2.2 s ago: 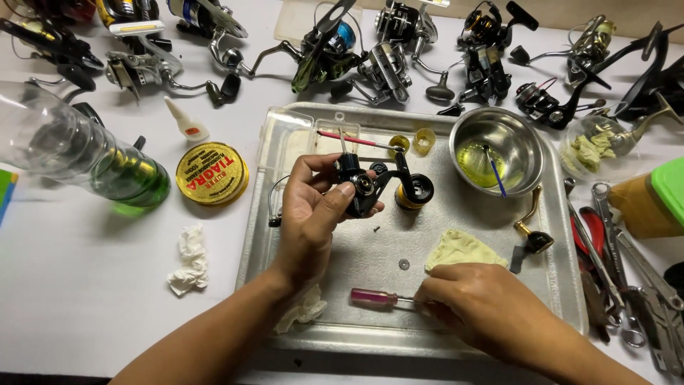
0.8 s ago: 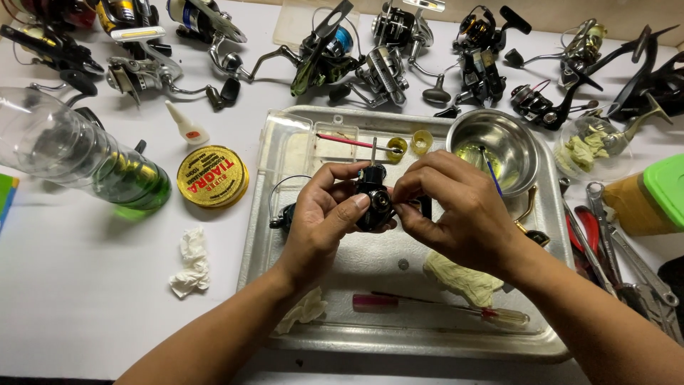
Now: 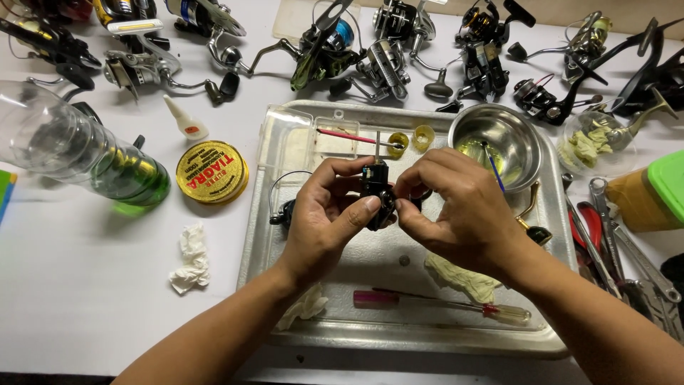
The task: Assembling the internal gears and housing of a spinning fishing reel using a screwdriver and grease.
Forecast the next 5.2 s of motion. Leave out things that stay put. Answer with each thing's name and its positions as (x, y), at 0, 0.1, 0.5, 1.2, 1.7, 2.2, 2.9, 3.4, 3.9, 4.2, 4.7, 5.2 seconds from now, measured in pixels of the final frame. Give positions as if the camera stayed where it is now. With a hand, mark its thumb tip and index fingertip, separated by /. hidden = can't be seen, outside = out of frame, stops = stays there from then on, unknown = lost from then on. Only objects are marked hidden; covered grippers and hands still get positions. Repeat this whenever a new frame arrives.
black spinning reel body: (377, 196) (378, 196) (379, 196) (378, 196) (380, 196) (381, 197) (367, 187) (362, 173) (371, 182) (379, 189) (381, 197) (384, 198)
black reel side cover: (385, 202) (385, 202) (386, 202) (387, 202) (388, 203) (388, 203) (372, 194) (369, 176) (377, 184) (389, 192) (389, 201) (393, 202)
small dark screw: hidden hidden hidden hidden hidden hidden (411, 207) (393, 235) stops
left hand: (375, 203)/(372, 167) (375, 203)/(372, 167) (376, 204)/(375, 170) (378, 204)/(374, 170) (377, 204)/(374, 170) (377, 205)/(375, 172) (359, 191)/(360, 163) (357, 182)/(351, 144) (352, 180)/(358, 151) (364, 193)/(365, 164) (371, 195)/(363, 178) (374, 197)/(368, 182)
right hand: (401, 200)/(403, 197) (402, 199)/(405, 195) (402, 204)/(406, 197) (402, 206)/(407, 201) (404, 207)/(408, 200) (406, 207)/(412, 200) (424, 206)/(426, 204) (403, 241)/(402, 232) (415, 229)/(420, 204) (380, 224)/(388, 166) (381, 230)/(387, 182) (385, 233)/(395, 188)

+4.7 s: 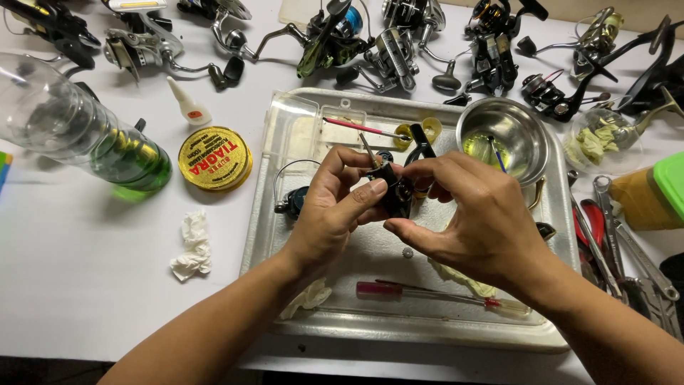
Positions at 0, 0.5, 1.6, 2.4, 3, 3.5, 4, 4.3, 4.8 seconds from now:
left hand: (382, 185)/(374, 168) (386, 187)/(379, 171) (394, 195)/(388, 171) (390, 189)/(389, 166) (388, 186)/(384, 162) (383, 181)/(376, 161) (384, 184)/(371, 161) (385, 186)/(370, 162) (387, 188)/(378, 162)
right hand: (391, 221)/(399, 172) (394, 224)/(407, 178) (402, 225)/(417, 178) (401, 219)/(415, 179) (405, 217)/(411, 175) (399, 216)/(400, 165) (386, 195)/(401, 196) (388, 211)/(393, 202) (401, 217)/(407, 163)

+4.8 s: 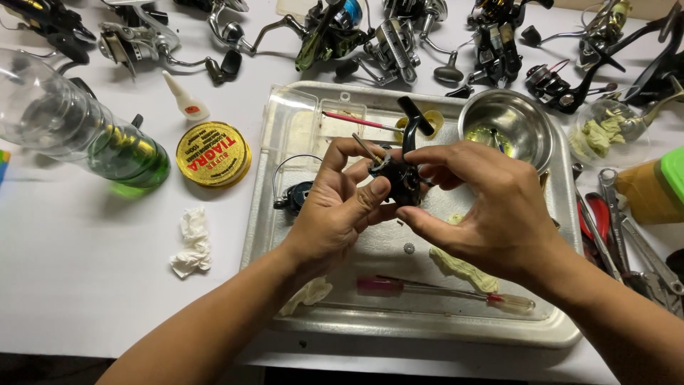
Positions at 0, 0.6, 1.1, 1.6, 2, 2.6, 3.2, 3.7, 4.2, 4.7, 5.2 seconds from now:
pink-handled screwdriver: (401, 286) (401, 286) (401, 286) (401, 286) (401, 286) (401, 286) (401, 286) (401, 286) (401, 286) (400, 294) (541, 287)
clear-handled screwdriver with red collar: (486, 298) (486, 298) (486, 298) (486, 298) (486, 298) (486, 298) (486, 298) (500, 294) (493, 294) stops
left hand: (386, 184)/(377, 157) (394, 191)/(375, 177) (391, 189)/(376, 170) (395, 197)/(383, 174) (392, 192)/(383, 178) (387, 183)/(376, 174) (372, 166)/(369, 156) (376, 170)/(365, 155) (375, 172)/(363, 157) (382, 176)/(365, 165) (377, 172)/(363, 162)
right hand: (401, 213)/(407, 158) (401, 209)/(408, 173) (398, 203)/(408, 166) (398, 198)/(395, 164) (399, 202)/(404, 169) (399, 201)/(403, 169) (448, 276)/(449, 268) (513, 289)/(511, 285) (487, 306)/(498, 295) (384, 290)/(399, 283) (559, 289)/(603, 250)

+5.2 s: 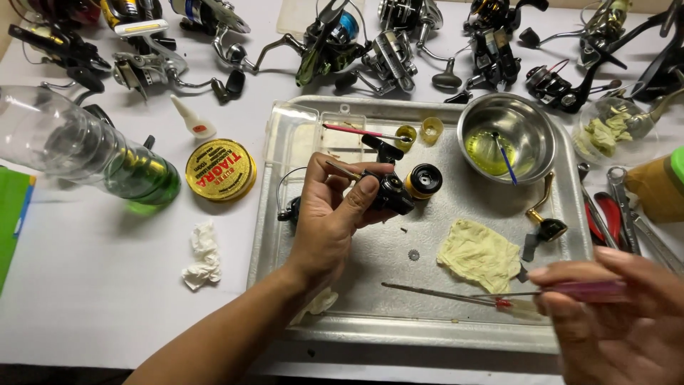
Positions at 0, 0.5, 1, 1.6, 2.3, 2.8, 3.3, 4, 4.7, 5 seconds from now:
pink-handled screwdriver: (543, 292) (528, 278) (496, 289) (460, 275) (434, 267) (439, 265) (432, 264) (420, 265) (482, 259) (481, 258)
left hand: (372, 182)/(359, 173) (376, 184)/(360, 174) (374, 184)/(354, 175) (376, 186)/(355, 177) (375, 185)/(350, 177) (373, 186)/(345, 178) (369, 184)/(341, 176) (362, 183)/(339, 174) (365, 181)/(350, 176) (367, 184)/(353, 176)
right hand: (559, 294)/(601, 253) (551, 275)/(570, 278) (496, 297)/(506, 287) (459, 283)/(469, 274) (429, 277)/(446, 282) (436, 278)/(450, 276) (428, 277)/(442, 273) (425, 276)/(429, 271) (488, 268)/(487, 260) (488, 265)/(485, 255)

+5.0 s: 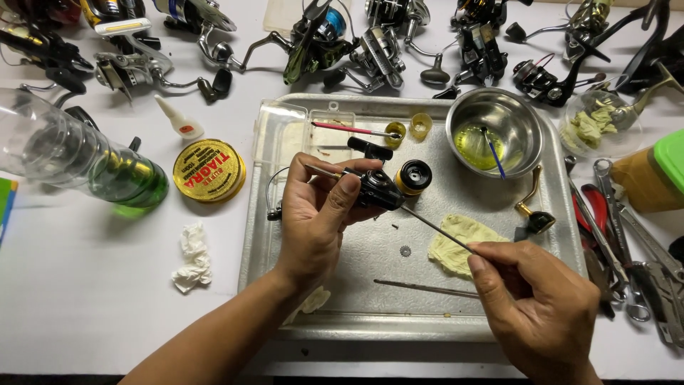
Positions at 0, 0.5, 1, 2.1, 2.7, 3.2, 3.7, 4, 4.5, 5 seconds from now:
black spinning reel body: (376, 189) (374, 187) (373, 183) (402, 200) (401, 201) (405, 204) (404, 205) (405, 203) (385, 183) (376, 178)
black reel side cover: (379, 183) (379, 180) (378, 177) (410, 205) (409, 205) (414, 208) (415, 208) (414, 207) (436, 205) (444, 238)
pink-handled screwdriver: (470, 251) (473, 255) (447, 301) (457, 307) stops
left hand: (354, 180)/(340, 172) (354, 179)/(340, 175) (355, 183)/(334, 172) (396, 219)/(383, 193) (394, 212)/(381, 192) (396, 217)/(382, 191) (398, 223)/(386, 197) (398, 222)/(387, 197) (372, 190)/(356, 175) (355, 183)/(345, 162)
right hand: (477, 258)/(474, 248) (482, 264)/(473, 260) (449, 309)/(456, 295) (402, 220)/(416, 204) (393, 222)/(393, 194) (402, 225)/(398, 194) (397, 227)/(399, 191) (397, 227)/(403, 191) (422, 231)/(430, 188) (436, 258)/(442, 228)

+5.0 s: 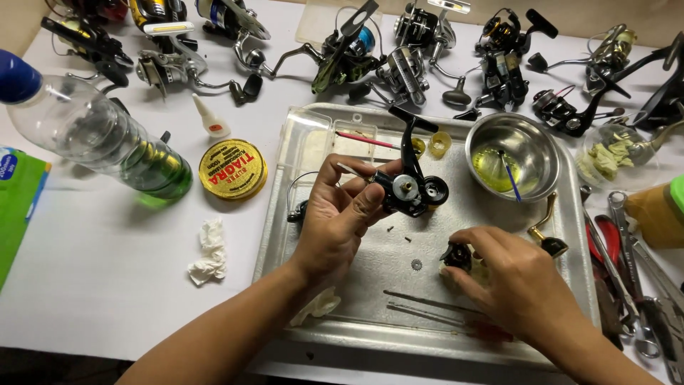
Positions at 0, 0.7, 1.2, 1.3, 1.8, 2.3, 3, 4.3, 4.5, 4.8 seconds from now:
black spinning reel body: (402, 190) (360, 153) (342, 153) (345, 156) (357, 165) (366, 169) (414, 200) (435, 215) stops
thin bent metal clip: hidden (362, 210) hidden hidden hidden (415, 211) (467, 200) (466, 214) stops
left hand: (381, 193)/(372, 173) (335, 157)/(323, 145) (317, 157)/(305, 148) (318, 158)/(308, 149) (326, 159)/(323, 152) (339, 165)/(330, 156) (391, 195)/(383, 180) (409, 219)/(392, 204) (410, 223)/(394, 207) (411, 224)/(393, 207)
right hand: (448, 274)/(456, 245) (449, 221)/(450, 220) (364, 204)/(375, 210) (362, 203)/(369, 212) (365, 210)/(359, 202) (418, 220)/(418, 213) (479, 229)/(465, 219) (456, 239)/(456, 220) (458, 239)/(460, 222) (461, 240)/(459, 223)

